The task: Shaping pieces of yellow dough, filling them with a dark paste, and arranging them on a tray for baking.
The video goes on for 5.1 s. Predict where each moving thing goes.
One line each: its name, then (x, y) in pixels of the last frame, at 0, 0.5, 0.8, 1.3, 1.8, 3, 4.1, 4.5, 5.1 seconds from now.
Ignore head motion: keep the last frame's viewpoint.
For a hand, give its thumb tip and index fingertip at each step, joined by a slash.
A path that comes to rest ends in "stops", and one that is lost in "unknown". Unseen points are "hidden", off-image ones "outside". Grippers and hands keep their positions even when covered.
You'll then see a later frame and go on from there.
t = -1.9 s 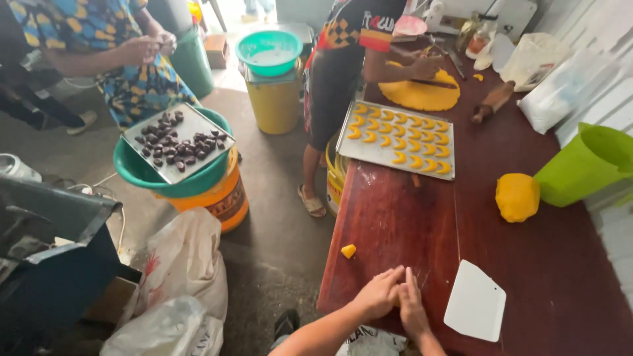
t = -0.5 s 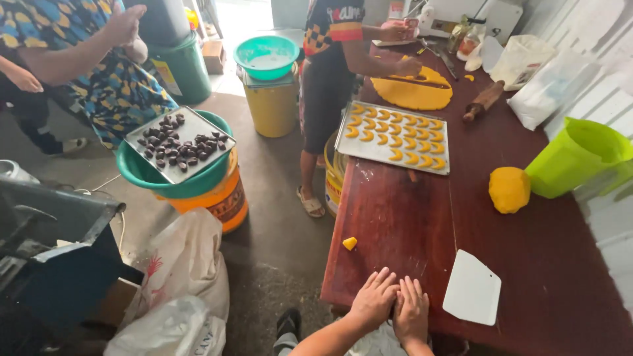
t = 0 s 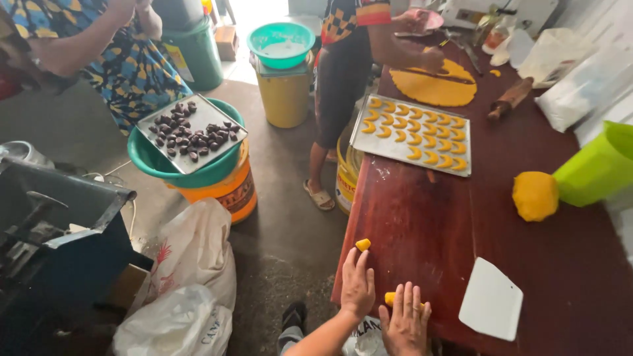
yellow dough log: (405, 302) (411, 276) (404, 297) (471, 305) (416, 290) hidden (411, 271) (412, 285) (417, 290)
left hand: (371, 271)/(366, 252) (371, 276)/(368, 257) (363, 275)/(368, 255) (444, 355)/(449, 318) (380, 309)/(389, 290) (405, 292)/(413, 266) (436, 283)/(431, 251) (433, 320)/(430, 282) (409, 310)/(416, 280)
right hand: (380, 310)/(402, 287) (390, 249)/(400, 233) (387, 305)/(389, 279) (476, 297)/(501, 293) (439, 286)/(441, 269) (403, 286)/(418, 264) (469, 298)/(517, 304) (480, 311)/(525, 313) (480, 308)/(514, 307)

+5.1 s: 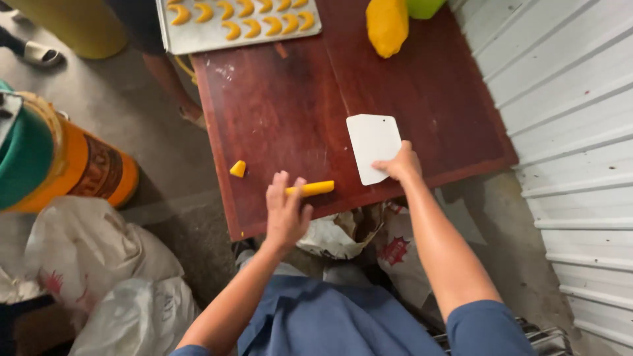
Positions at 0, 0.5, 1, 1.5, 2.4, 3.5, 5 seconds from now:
white plastic dough scraper: (374, 147) (341, 166) (280, 188) (294, 176) (295, 174) (314, 172) (311, 171)
yellow dough log: (305, 190) (294, 190) (286, 193) (290, 193) (290, 193) (306, 185) (310, 182)
left hand: (311, 206)/(302, 179) (289, 202)/(283, 185) (288, 202)/(281, 186) (283, 200)/(268, 179) (288, 195)/(276, 178) (307, 199)/(298, 174) (314, 191)/(309, 175)
right hand: (373, 165)/(400, 148) (354, 183)/(370, 171) (302, 198)/(307, 180) (314, 185)/(321, 170) (315, 183)/(322, 169) (329, 182)/(337, 168) (327, 185)/(333, 175)

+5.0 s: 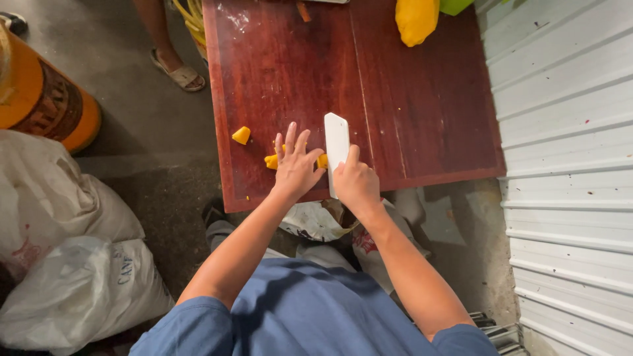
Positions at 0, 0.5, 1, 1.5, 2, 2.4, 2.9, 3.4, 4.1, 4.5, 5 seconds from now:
white plastic dough scraper: (337, 150) (373, 138) (347, 149) (366, 131) (414, 137) stops
yellow dough piece: hidden (332, 161) (331, 160) (329, 160) (329, 160) (329, 160) (335, 162) (353, 166) (297, 209) (293, 219) (285, 235)
yellow dough piece: hidden hidden hidden hidden (296, 169) (298, 174) (304, 172) (291, 198) (280, 196) hidden hidden
tiny yellow dough scrap: hidden hidden hidden hidden (346, 166) (384, 124) (441, 60) stops
left hand: (321, 171)/(319, 153) (324, 173)/(324, 141) (330, 171)/(327, 154) (318, 163)/(314, 134) (303, 187)/(302, 161) (257, 208)/(262, 191) (314, 195)/(310, 170) (289, 181)/(296, 178) (244, 183)/(278, 168) (278, 200)/(297, 188) (247, 233)/(271, 189)
right hand: (342, 167)/(349, 158) (373, 153)/(388, 138) (352, 164)/(359, 154) (374, 140)/(384, 127) (341, 166)/(333, 142) (357, 158)/(354, 155) (332, 176)/(330, 151) (363, 150)/(352, 155) (284, 226)/(287, 194) (290, 216)/(307, 174) (225, 307)/(232, 240)

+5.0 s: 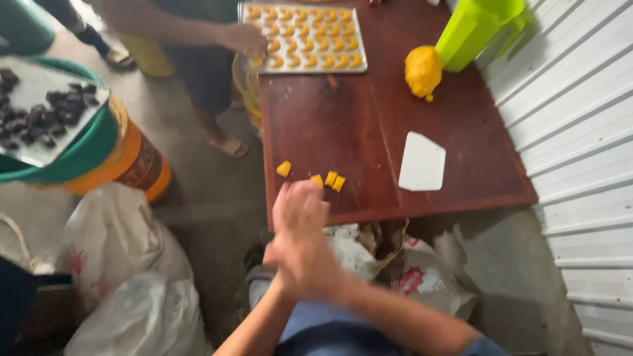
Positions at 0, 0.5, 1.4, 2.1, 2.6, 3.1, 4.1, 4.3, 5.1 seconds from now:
yellow dough piece: (308, 218) (298, 224) (295, 224) (315, 221) (328, 218) (331, 213) (333, 215) (328, 217) (337, 221)
yellow dough piece: hidden hidden hidden hidden (349, 229) (356, 226) (364, 223) (368, 223) (372, 227)
left hand: (279, 212)/(298, 186) (271, 219)/(287, 183) (281, 215)/(300, 197) (267, 212)/(282, 195) (311, 208)/(308, 184) (332, 218)/(323, 205) (338, 221)/(311, 215) (332, 222)/(306, 209) (340, 228)/(321, 210)
right hand: (262, 256)/(269, 212) (262, 290)/(269, 235) (260, 280)/(267, 225) (278, 252)/(276, 218) (315, 230)/(324, 201) (331, 223)/(330, 202) (345, 220)/(340, 217) (347, 226)/(342, 217) (351, 228)/(347, 225)

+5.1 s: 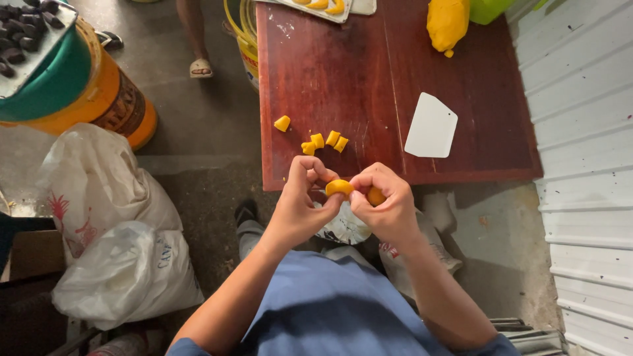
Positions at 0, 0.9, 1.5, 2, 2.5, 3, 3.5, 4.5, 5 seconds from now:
yellow dough piece: (338, 188) (340, 196) (343, 196) (340, 198) (340, 196) (343, 196) (349, 198) outside outside
yellow dough piece: (376, 197) (378, 201) (382, 204) (384, 206) (385, 206) (383, 207) (447, 329) outside outside
left hand: (340, 195)/(321, 175) (341, 206)/(328, 177) (343, 206)/(333, 172) (343, 210)/(337, 161) (343, 210)/(337, 162) (341, 211)/(339, 165) (346, 213)/(348, 160) (417, 239)/(443, 220) (387, 207)/(402, 187)
right hand: (352, 196)/(348, 192) (353, 202)/(352, 199) (357, 204)/(356, 204) (357, 207)/(355, 201) (356, 208)/(354, 199) (359, 207)/(357, 203) (367, 201)/(357, 191) outside outside

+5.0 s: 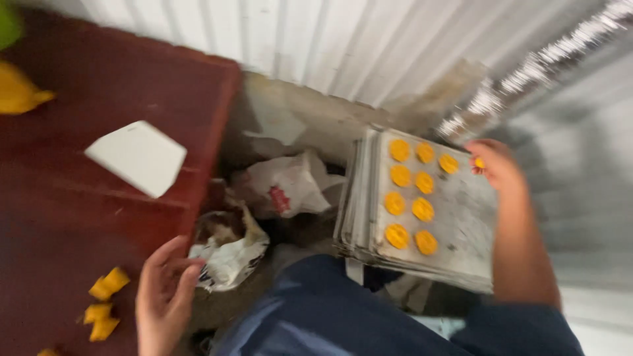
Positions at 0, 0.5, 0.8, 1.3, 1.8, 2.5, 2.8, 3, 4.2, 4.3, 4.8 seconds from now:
yellow dough piece: (479, 163) (184, 277) (139, 349) (144, 345) (141, 351) (146, 345) (154, 340) (149, 352) (165, 349) (163, 351) (168, 349)
left hand: (195, 272)/(180, 243) (191, 281)/(180, 269) (157, 336)/(136, 336) (151, 340)/(134, 326) (147, 353)/outside (160, 338)/outside (165, 337)/(121, 353) (161, 347)/outside (170, 355)/(120, 355) (171, 355)/(120, 355) (178, 354)/(130, 347)
right hand: (471, 147)/(469, 147) (197, 287)/(158, 275) outside outside (145, 354)/(126, 352) (157, 344)/(146, 341) (164, 333)/(157, 335) (157, 343)/(148, 341) (178, 331)/(177, 336) (181, 332)/(180, 336) (185, 336)/(177, 339)

